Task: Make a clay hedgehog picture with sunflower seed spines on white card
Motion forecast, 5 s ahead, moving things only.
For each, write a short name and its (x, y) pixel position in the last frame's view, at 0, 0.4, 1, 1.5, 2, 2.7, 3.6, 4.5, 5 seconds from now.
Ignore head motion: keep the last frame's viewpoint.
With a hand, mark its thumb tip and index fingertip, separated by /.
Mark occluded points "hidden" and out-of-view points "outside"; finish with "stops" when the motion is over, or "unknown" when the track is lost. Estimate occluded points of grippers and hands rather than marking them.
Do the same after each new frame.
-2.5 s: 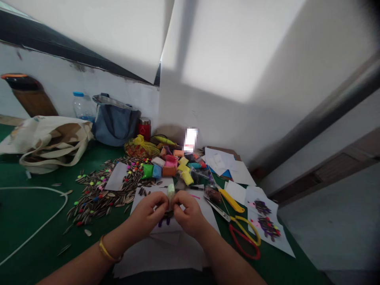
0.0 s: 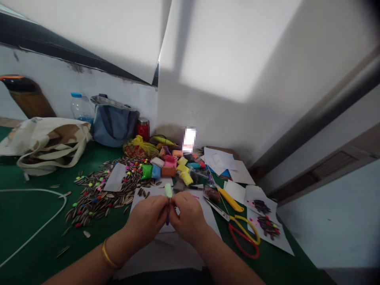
pale green clay packet: (169, 192) (168, 192) (167, 192) (170, 192) (172, 193) (173, 193) (169, 206) (171, 202) (171, 200)
left hand: (165, 207)/(165, 213) (166, 207)/(163, 216) (165, 207)/(165, 212) (166, 207)/(165, 212) (167, 209)/(167, 215) (167, 204)/(166, 209) (163, 200)/(163, 200) (164, 201)/(171, 196) (163, 199)/(169, 194)
right hand: (172, 206)/(172, 210) (174, 208)/(176, 214) (171, 206)/(171, 210) (173, 206)/(175, 210) (174, 209)/(177, 213) (173, 208)/(173, 212) (159, 219)/(164, 193) (169, 207)/(165, 196) (164, 212)/(169, 188)

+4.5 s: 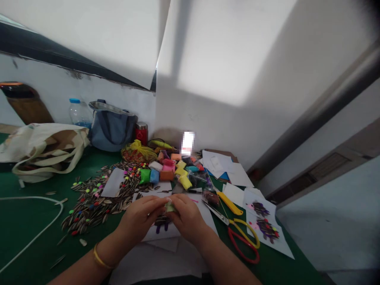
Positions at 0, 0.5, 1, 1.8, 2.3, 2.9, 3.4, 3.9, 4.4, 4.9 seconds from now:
pale green clay packet: (170, 207) (170, 205) (168, 198) (168, 208) (173, 212) (173, 209) (170, 209) (172, 210) (171, 206) (169, 204)
left hand: (163, 206)/(170, 201) (161, 204)/(168, 199) (163, 208)/(165, 204) (163, 207)/(165, 210) (167, 204)/(170, 204) (168, 208)/(167, 211) (167, 204)/(165, 207) (169, 204)/(165, 207) (164, 206)/(170, 207) (164, 199)/(164, 199)
right hand: (168, 212)/(164, 201) (163, 217)/(168, 192) (171, 207)/(175, 210) (172, 206)/(175, 212) (160, 232)/(166, 197) (167, 214)/(169, 211) (172, 215)/(167, 209) (162, 225)/(166, 205) (168, 212)/(167, 199) (168, 211)/(166, 198)

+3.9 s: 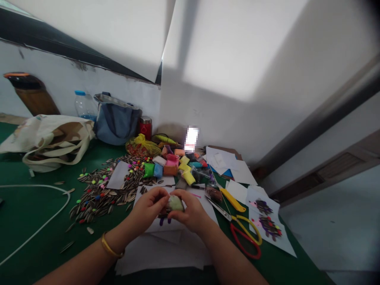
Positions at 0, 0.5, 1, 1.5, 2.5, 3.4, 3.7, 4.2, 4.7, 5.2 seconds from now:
pale green clay packet: (175, 203) (175, 199) (173, 197) (172, 200) (180, 195) (174, 200) (174, 199) (176, 200) (174, 201) (177, 202)
left hand: (172, 197)/(169, 200) (168, 200)/(173, 201) (168, 193)/(168, 192) (166, 193)/(161, 192) (168, 196)/(170, 191) (169, 202)/(169, 198) (168, 199)/(171, 198) (172, 205)/(177, 199) (168, 199)/(171, 201) (169, 204)/(171, 201)
right hand: (166, 217)/(170, 198) (171, 205)/(170, 193) (171, 204)/(170, 192) (166, 212)/(167, 193) (177, 199)/(174, 192) (173, 205)/(169, 193) (174, 201)/(169, 194) (175, 205)/(172, 201) (171, 208)/(169, 198) (170, 209)/(173, 200)

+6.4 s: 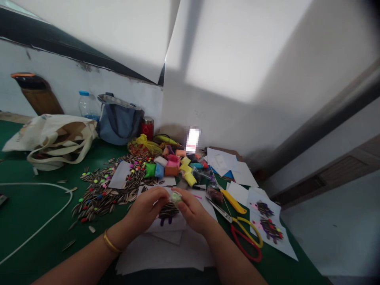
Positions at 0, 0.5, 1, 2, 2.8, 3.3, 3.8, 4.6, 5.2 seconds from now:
pale green clay packet: (176, 197) (176, 203) (174, 205) (176, 203) (177, 206) (176, 207) (177, 206) (178, 200) (190, 189)
small pale green clay piece: hidden hidden hidden hidden hidden hidden hidden (159, 193) (153, 188)
left hand: (166, 198)/(168, 201) (168, 204)/(168, 205) (167, 205)/(169, 200) (169, 202)/(174, 200) (169, 205)/(173, 203) (169, 204)/(170, 202) (169, 203)/(172, 201) (167, 196)/(167, 189) (162, 187)/(161, 183)
right hand: (176, 205)/(173, 189) (173, 209)/(169, 195) (172, 212)/(166, 201) (175, 208)/(169, 193) (175, 216)/(167, 206) (175, 216)/(165, 208) (174, 214)/(164, 205) (175, 209)/(170, 193) (192, 191)/(188, 182)

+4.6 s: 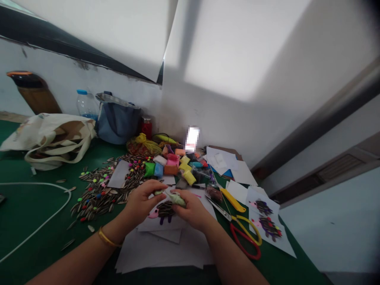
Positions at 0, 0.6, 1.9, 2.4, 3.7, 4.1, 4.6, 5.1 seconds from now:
pale green clay packet: (177, 199) (189, 187) (202, 196) stops
small pale green clay piece: (158, 192) (152, 187) (172, 200) (173, 203) (169, 200) (169, 199) (172, 202) (172, 198)
left hand: (166, 195)/(167, 188) (161, 186)/(161, 182) (174, 203)/(169, 190) (173, 200)/(175, 206) (171, 193)/(165, 210) (168, 195)/(164, 204) (171, 201)/(167, 206) (169, 196)/(174, 194)
right hand: (175, 208)/(169, 192) (192, 190)/(187, 180) (172, 204)/(169, 195) (172, 206)/(179, 206) (165, 205)/(167, 200) (166, 200)/(165, 198) (171, 204)/(167, 204) (178, 199)/(173, 198)

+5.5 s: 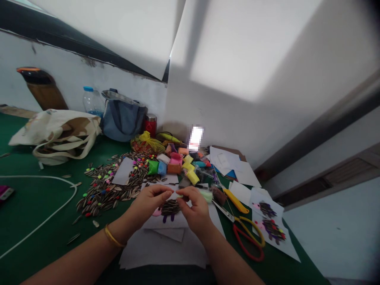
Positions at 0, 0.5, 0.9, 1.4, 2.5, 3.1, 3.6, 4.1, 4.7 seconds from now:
small pale green clay piece: (173, 192) (172, 197) (171, 194) (168, 191) (157, 187) (159, 189) (155, 186) (157, 187) (160, 190)
small pale green clay ball: (180, 196) (182, 198) (180, 194) (179, 198) hidden hidden hidden (153, 208) (162, 211)
left hand: (173, 194)/(173, 193) (175, 197)/(171, 197) (174, 192)/(172, 192) (169, 190)/(173, 191) (157, 183)/(160, 183) (148, 178)/(160, 183) (146, 177)/(158, 182) (150, 179)/(164, 183) (152, 180)/(164, 185)
right hand: (179, 199)/(176, 193) (176, 201)/(177, 199) (181, 196)/(179, 191) (179, 201)/(176, 196) (145, 244)/(149, 202) (146, 240)/(150, 201) (148, 236)/(151, 203) (150, 231)/(152, 206) (165, 210)/(162, 209)

